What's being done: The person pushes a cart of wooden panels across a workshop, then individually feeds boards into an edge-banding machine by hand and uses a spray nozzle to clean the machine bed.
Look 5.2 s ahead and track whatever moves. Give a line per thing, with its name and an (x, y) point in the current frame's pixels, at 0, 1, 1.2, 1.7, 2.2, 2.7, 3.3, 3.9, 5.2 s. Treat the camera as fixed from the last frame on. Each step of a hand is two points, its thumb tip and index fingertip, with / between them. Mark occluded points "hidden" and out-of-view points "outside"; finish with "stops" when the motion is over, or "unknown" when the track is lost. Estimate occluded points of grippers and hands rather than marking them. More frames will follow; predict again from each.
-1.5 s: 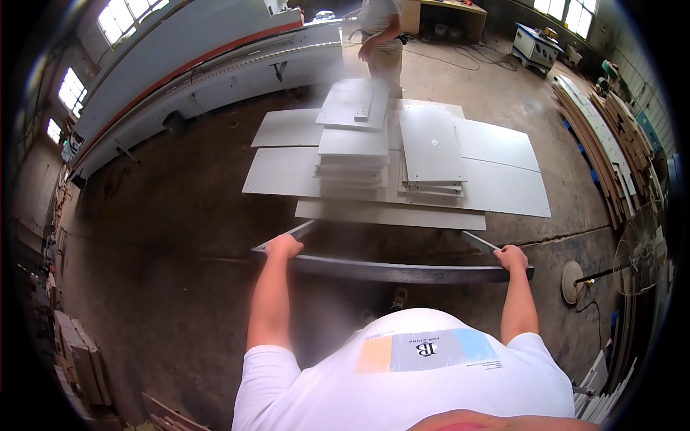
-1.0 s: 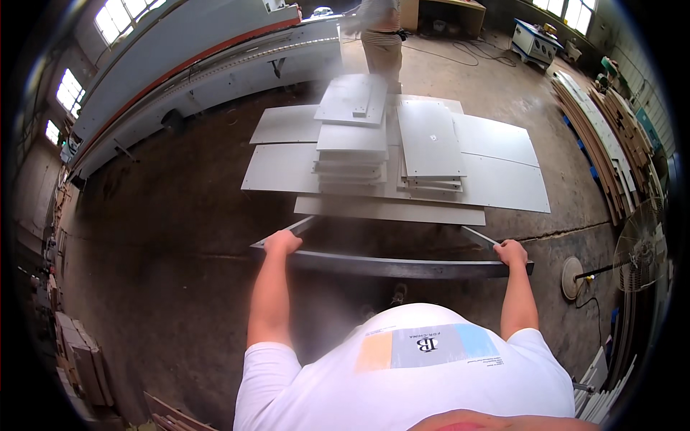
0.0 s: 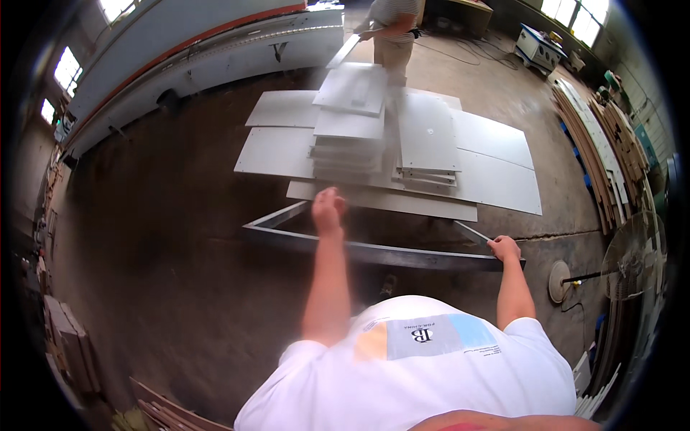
metal cart loaded with white panels: (388, 167) (385, 177) (384, 174) (390, 161) (354, 152) (326, 139) (337, 131) (321, 155) (263, 154)
left hand: (328, 191)/(333, 190) (288, 216)/(285, 223) (291, 219)/(286, 225) (279, 207)/(274, 215) (254, 178)/(250, 185) (238, 158)/(236, 163) (238, 144)/(235, 150) (234, 144)/(232, 147) (216, 156)/(217, 159)
right hand: (490, 242)/(494, 244) (492, 236)/(494, 245) (490, 244)/(495, 254) (480, 245)/(486, 258) (447, 247)/(453, 263) (405, 251)/(411, 269) (389, 241)/(391, 259) (359, 247)/(361, 263) (260, 221)/(268, 235)

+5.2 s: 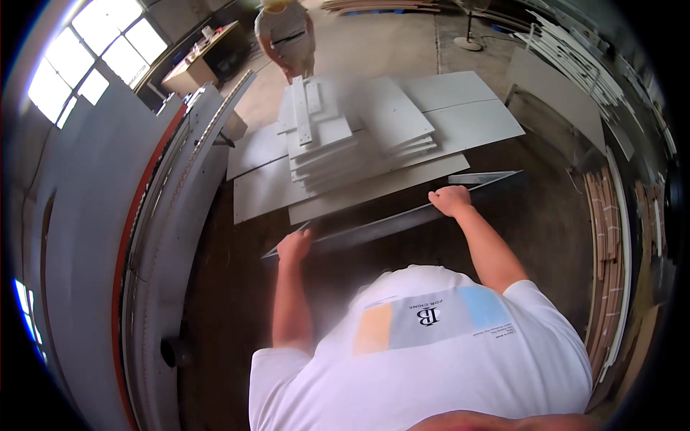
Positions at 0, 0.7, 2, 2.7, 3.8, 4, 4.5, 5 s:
metal cart loaded with white panels: (369, 159) (352, 196) (264, 321) (246, 392) outside outside outside outside
left hand: (307, 230)/(303, 238) (290, 265)/(288, 268) (244, 364)/(244, 358) (235, 410)/(230, 403) outside/(207, 429) outside outside outside
right hand: (433, 194)/(441, 201) (408, 238)/(419, 243) (320, 364)/(331, 368) (294, 426)/(303, 427) outside outside outside outside

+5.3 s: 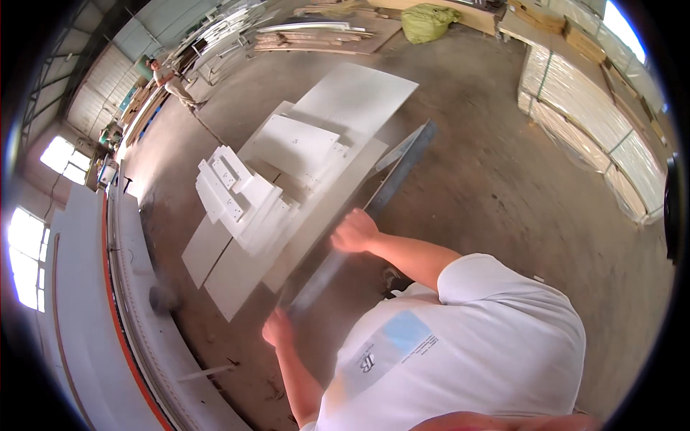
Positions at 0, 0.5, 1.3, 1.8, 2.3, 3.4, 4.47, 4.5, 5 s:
metal cart loaded with white panels: (300, 194) (381, 247) (521, 357) (559, 396) (581, 415) hidden hidden hidden hidden
left hand: (277, 307)/(280, 314) (352, 361)/(350, 365) outside outside outside unknown
right hand: (337, 235)/(348, 235) (434, 265)/(443, 265) (546, 372)/(554, 368) (586, 384)/(590, 379) (603, 393)/(606, 388) unknown

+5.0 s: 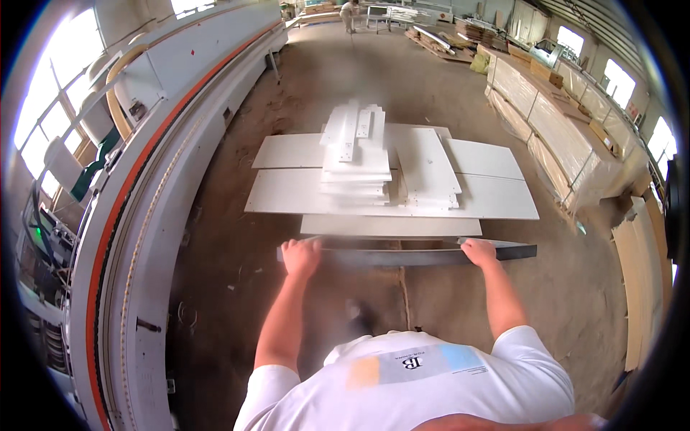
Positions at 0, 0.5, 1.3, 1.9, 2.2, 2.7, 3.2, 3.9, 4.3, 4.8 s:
metal cart loaded with white panels: (394, 194) (379, 310) outside hidden hidden hidden hidden hidden hidden hidden
left hand: (316, 242)/(311, 248) (292, 350)/(289, 350) outside unknown
right hand: (465, 247)/(468, 249) (467, 335)/(468, 333) outside unknown

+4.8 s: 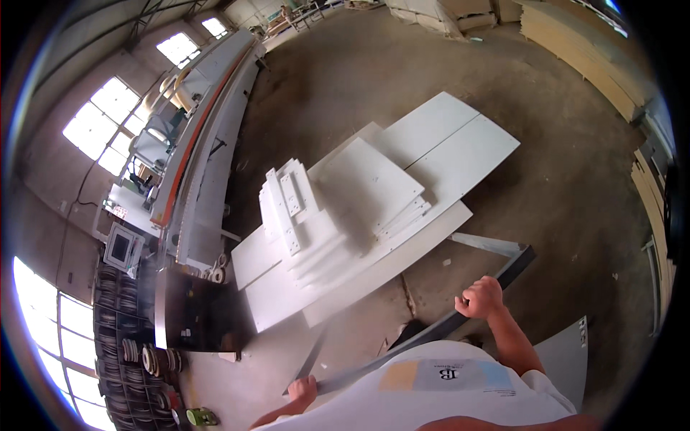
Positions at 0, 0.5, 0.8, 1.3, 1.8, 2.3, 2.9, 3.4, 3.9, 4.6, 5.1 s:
metal cart loaded with white panels: (369, 228) (393, 198) (386, 185) (377, 152) (358, 144) (338, 137) (323, 135) (295, 150) (265, 169) (258, 213) (290, 225)
left hand: (310, 376)/(311, 384) (380, 381)/(381, 390) (421, 352)/(424, 365) (455, 275)/(462, 289) (473, 187)/(473, 190) (447, 140)/(441, 145) (393, 138)/(391, 143) (395, 169)/(392, 172) (370, 246)/(373, 251) (328, 315)/(332, 317) (298, 376)/(302, 376)
right hand: (461, 296)/(473, 301) (511, 235)/(524, 234) (515, 185)/(523, 182) (484, 119)/(492, 118) (444, 80)/(452, 83) (417, 101)/(423, 97) (375, 112)/(382, 110) (333, 161)/(343, 158) (312, 172)/(321, 171) (324, 161)/(329, 157) (314, 295)/(328, 296)

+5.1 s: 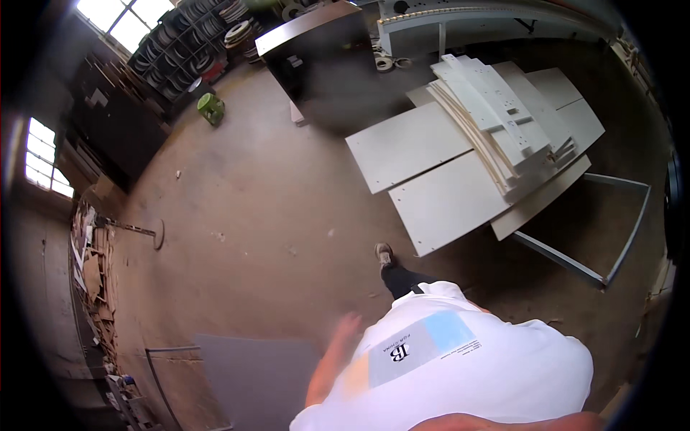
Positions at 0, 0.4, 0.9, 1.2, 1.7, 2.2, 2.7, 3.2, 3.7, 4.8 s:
long narrow white board with holes: (485, 100) (485, 100) (485, 100) (485, 100) (485, 100) (485, 100) (485, 100) (485, 100) (485, 100) (517, 96)
left hand: (362, 318)/(362, 315) (314, 261)/(314, 263) (276, 206)/(277, 206) (268, 144)/(269, 146) (318, 71)/(320, 73) outside outside (402, 18)/(407, 16) (403, 31)/(405, 26) (407, 33)/(408, 29)
right hand: (458, 304)/(459, 310) (399, 242)/(401, 253) (380, 183)/(379, 191) (357, 161)/(356, 166) (380, 104)/(379, 108) (401, 105)/(404, 108) (414, 70)/(413, 74) (413, 73)/(413, 80) (459, 94)/(458, 105) (476, 98)/(465, 114)

